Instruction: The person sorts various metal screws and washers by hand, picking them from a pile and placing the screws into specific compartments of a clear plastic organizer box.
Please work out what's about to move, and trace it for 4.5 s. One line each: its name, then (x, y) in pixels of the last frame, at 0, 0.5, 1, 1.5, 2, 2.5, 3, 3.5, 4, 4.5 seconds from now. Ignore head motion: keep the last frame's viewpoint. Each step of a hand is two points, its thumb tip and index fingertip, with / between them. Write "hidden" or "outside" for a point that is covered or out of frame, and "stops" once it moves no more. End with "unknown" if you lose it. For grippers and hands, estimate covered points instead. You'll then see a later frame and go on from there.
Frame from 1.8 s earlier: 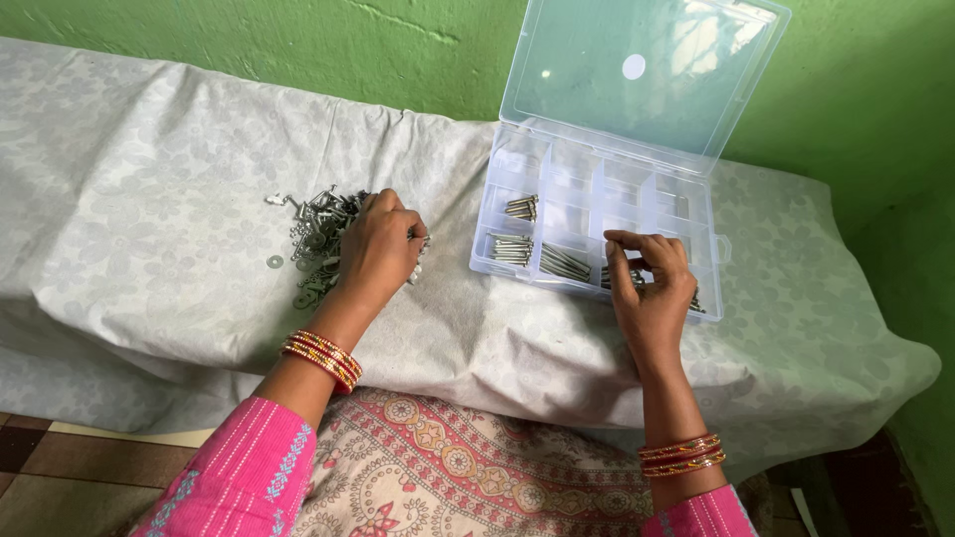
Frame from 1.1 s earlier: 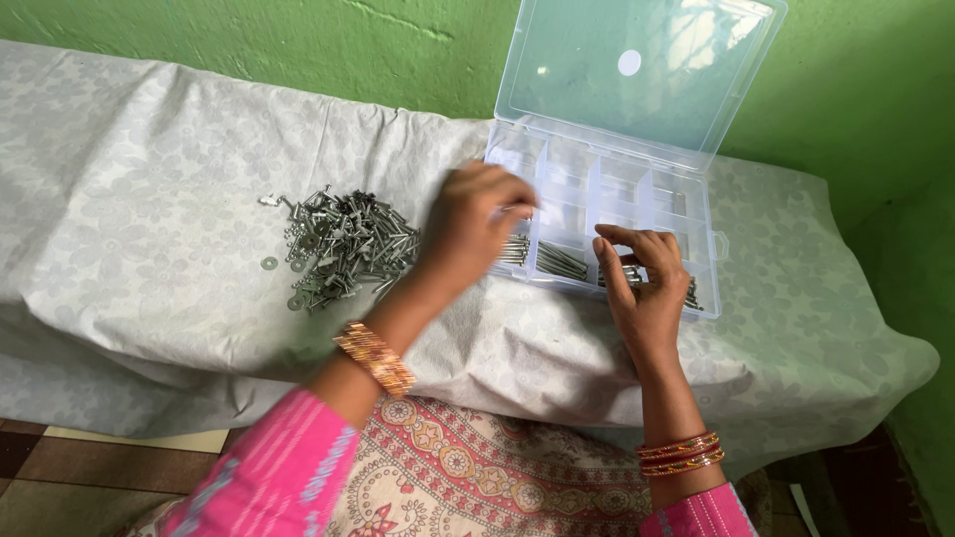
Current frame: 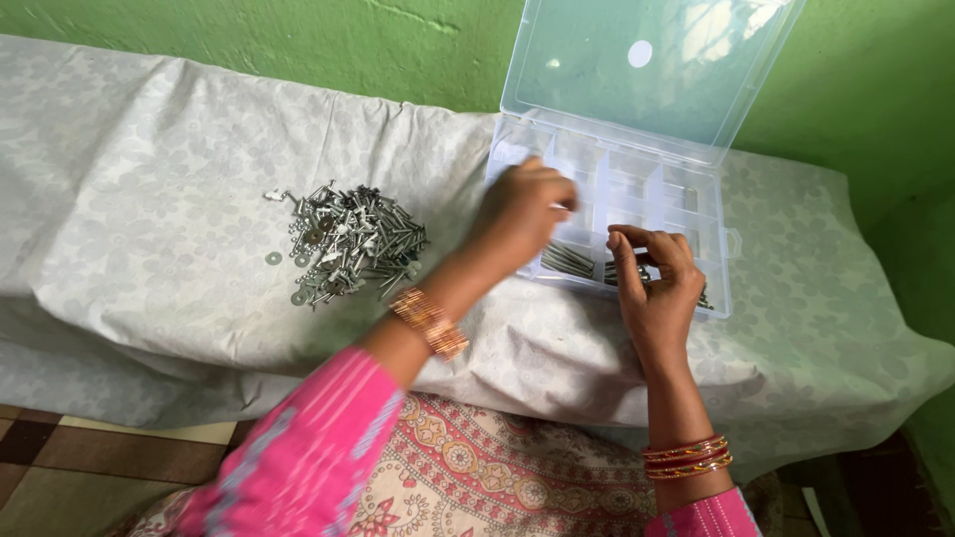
silver screw: hidden hidden (488, 203) (595, 238) (524, 252) hidden hidden hidden hidden hidden
left hand: (568, 212)/(568, 213) (386, 242)/(374, 249) (486, 209)/(492, 199) (583, 240)/(590, 239) (512, 235)/(515, 245) (385, 201)/(391, 198) (371, 222)/(376, 227) (373, 239)/(380, 234) (380, 245)/(374, 236) (373, 238)/(367, 236)
right hand: (613, 234)/(616, 229) (607, 237)/(607, 232) (604, 239)/(603, 232) (598, 244)/(604, 232) (593, 245)/(598, 235) (590, 248)/(596, 238) stops

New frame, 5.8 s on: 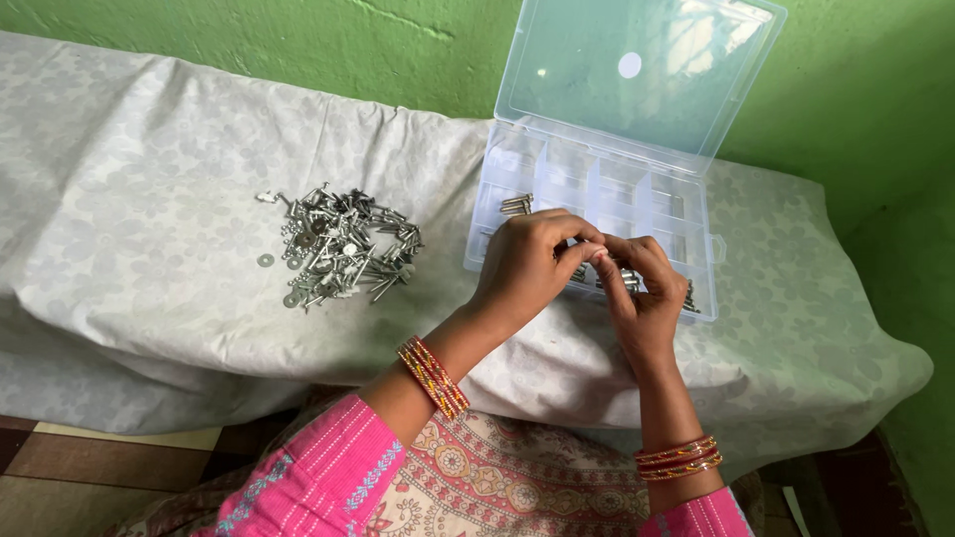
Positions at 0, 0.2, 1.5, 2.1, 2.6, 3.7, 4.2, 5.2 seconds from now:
silver screw: hidden hidden hidden hidden hidden hidden (480, 236) (570, 259)
left hand: (599, 249)/(593, 240) (582, 239)/(563, 236) (382, 222)/(379, 214) (552, 266)/(548, 260) (543, 257)/(548, 260) (339, 258)/(340, 269) (474, 246)/(474, 226) (561, 258)/(554, 258)
right hand: (593, 252)/(600, 234) (592, 252)/(594, 248) (590, 251)/(591, 252) (575, 264)/(578, 251) (571, 274)/(583, 251) (576, 262)/(579, 257) (576, 261)/(581, 256) (579, 269)/(584, 254)

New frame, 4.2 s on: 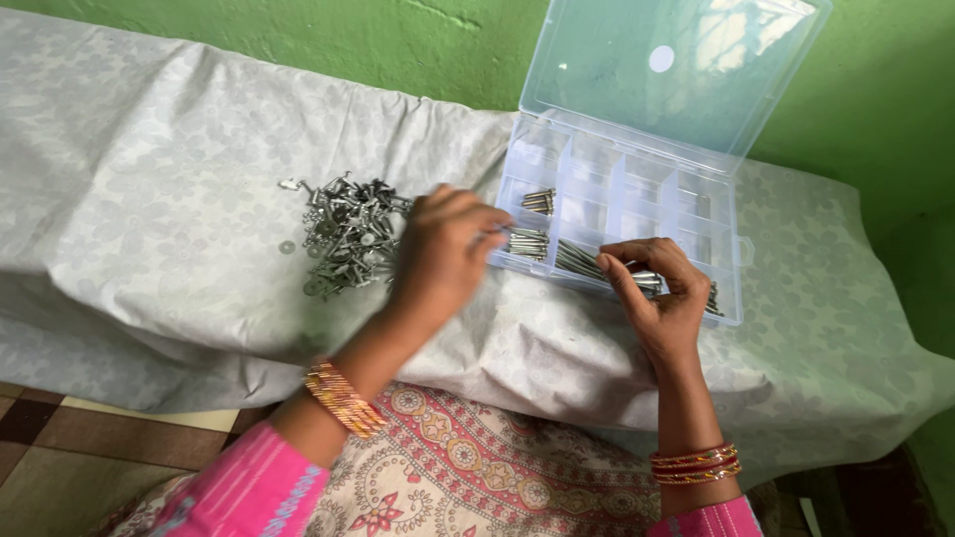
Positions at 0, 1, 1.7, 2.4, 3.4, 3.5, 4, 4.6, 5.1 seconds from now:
silver screw: (506, 228) (596, 254) hidden hidden hidden hidden hidden hidden hidden
short silver screw: hidden hidden hidden hidden hidden hidden (456, 189) (640, 203) (617, 164)
left hand: (499, 237)/(500, 217) (587, 253)/(580, 252) (505, 230)/(505, 230) (382, 213)/(385, 190) (402, 207)/(409, 207) (401, 209)/(406, 210) (455, 192)/(447, 189) (630, 206)/(631, 197) (422, 174)/(418, 165)
right hand: (602, 256)/(607, 251) (604, 264)/(610, 250) (606, 258)/(615, 241) (609, 258)/(614, 245) (609, 258)/(613, 247) (610, 257)/(615, 249) (690, 233)/(666, 223) (645, 213)/(646, 200) (614, 165)/(615, 155)

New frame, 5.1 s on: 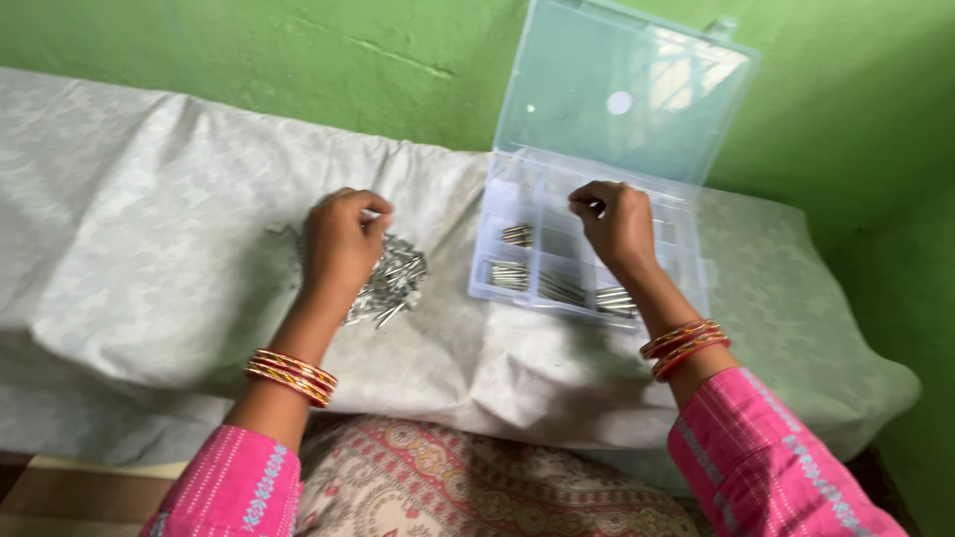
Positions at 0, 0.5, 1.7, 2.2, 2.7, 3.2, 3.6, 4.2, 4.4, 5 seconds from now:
short silver screw: hidden (367, 242) (549, 229) (555, 246) (560, 262) stops
left hand: (393, 218)/(390, 210) (353, 257)/(359, 249) (547, 222)/(548, 219) (393, 250)/(402, 246) (363, 268)/(373, 254) (355, 260)/(364, 247) (410, 216)/(413, 204) (555, 204)/(561, 201) (564, 216)/(566, 210) (562, 222)/(561, 223)
right hand: (573, 202)/(573, 194) (415, 250)/(401, 244) (563, 232)/(567, 227) (516, 253)/(502, 241) (400, 287)/(398, 272) (390, 281)/(383, 260) (419, 233)/(408, 209) (571, 216)/(574, 209) (574, 204)/(571, 202) (568, 232)/(574, 226)

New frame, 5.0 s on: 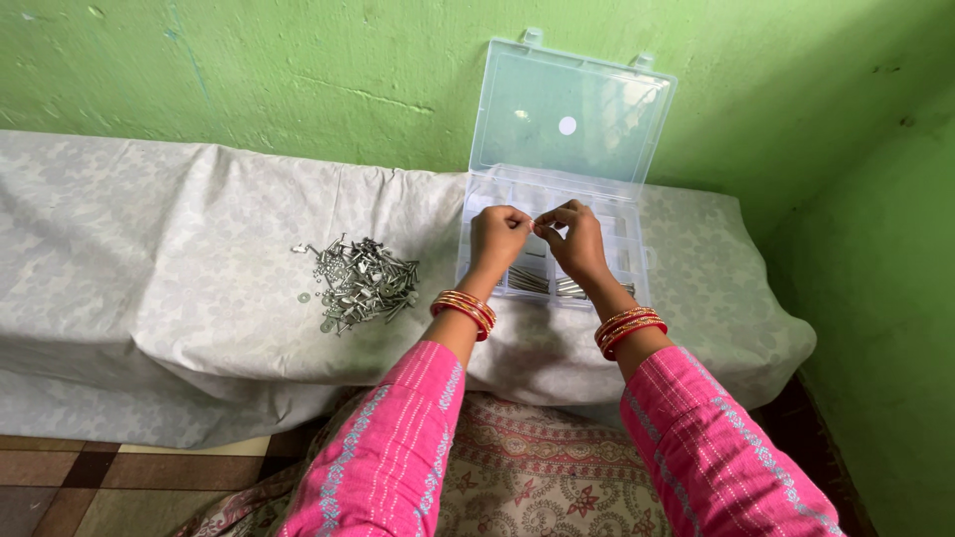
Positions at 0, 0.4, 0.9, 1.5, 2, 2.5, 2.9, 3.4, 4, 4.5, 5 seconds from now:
short silver screw: hidden hidden hidden hidden (483, 214) (543, 228) (545, 233) hidden hidden hidden hidden
left hand: (530, 221)/(529, 222) (455, 218)/(454, 215) (374, 265)/(378, 265) (376, 249)/(375, 243) (461, 194)/(468, 188) (537, 205)/(526, 207) (535, 218)/(535, 220) (540, 216)/(540, 213) (400, 200)/(394, 202) (361, 260)/(355, 258) (362, 253)/(361, 252)
right hand: (536, 229)/(540, 223) (525, 233)/(524, 226) (407, 271)/(403, 267) (401, 263)/(390, 247) (491, 215)/(491, 212) (554, 231)/(554, 222) (548, 235)/(549, 226) (551, 232)/(553, 224) (470, 211)/(464, 202) (389, 265)/(388, 262) (388, 267)/(377, 252)

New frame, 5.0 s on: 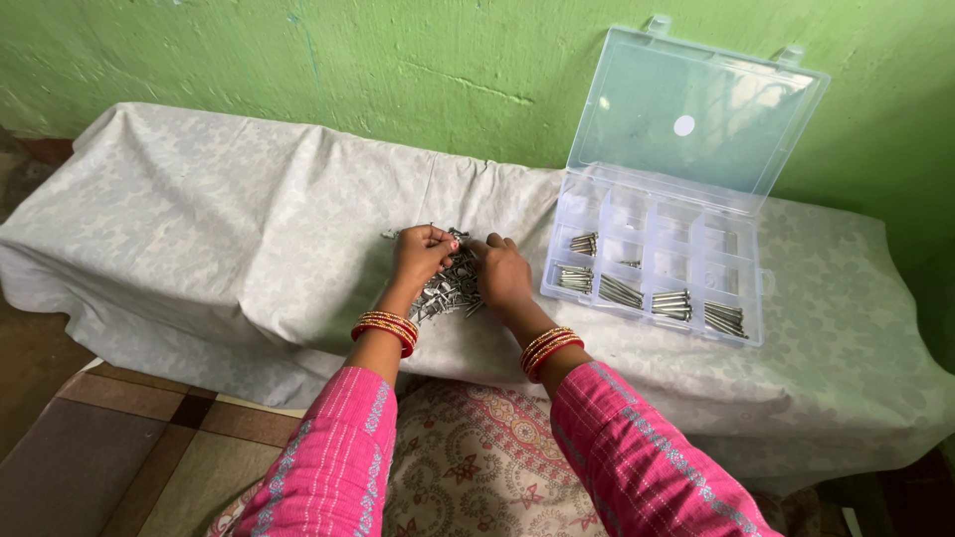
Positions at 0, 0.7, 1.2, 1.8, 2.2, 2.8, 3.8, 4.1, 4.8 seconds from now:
thin silver screw: (440, 239) (465, 227) (536, 192) (619, 199) (601, 198) hidden hidden hidden hidden
left hand: (454, 244)/(453, 243) (465, 226)/(469, 222) (531, 193)/(533, 188) (540, 185)/(542, 183) (503, 252)/(487, 249) (606, 195)/(610, 193) (480, 264)/(474, 259) (460, 295)/(456, 282) (529, 217)/(533, 218)
right hand: (479, 261)/(470, 245) (483, 238)/(479, 227) (542, 187)/(541, 185) (611, 204)/(613, 198) (604, 200)/(604, 191) (615, 197)/(612, 204) (548, 231)/(536, 223) (483, 286)/(475, 287) (566, 222)/(553, 221)

